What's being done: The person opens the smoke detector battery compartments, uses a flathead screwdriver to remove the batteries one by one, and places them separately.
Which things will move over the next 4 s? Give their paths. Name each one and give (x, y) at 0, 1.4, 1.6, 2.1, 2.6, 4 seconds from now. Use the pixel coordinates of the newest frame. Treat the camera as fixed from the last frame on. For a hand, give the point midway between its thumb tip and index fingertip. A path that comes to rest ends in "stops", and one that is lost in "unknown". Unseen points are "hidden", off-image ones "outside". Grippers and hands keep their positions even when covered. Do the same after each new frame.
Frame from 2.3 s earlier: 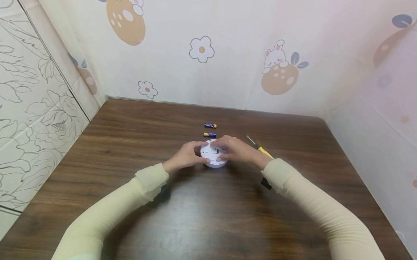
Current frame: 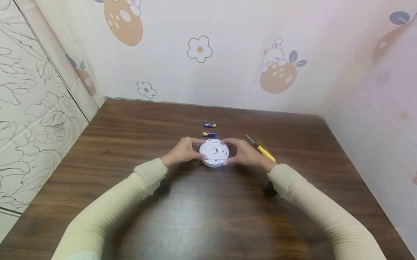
left hand: (213, 150) (209, 150) (209, 149) (210, 141) (212, 142) (211, 150)
right hand: (228, 153) (231, 149) (231, 148) (231, 143) (232, 142) (227, 151)

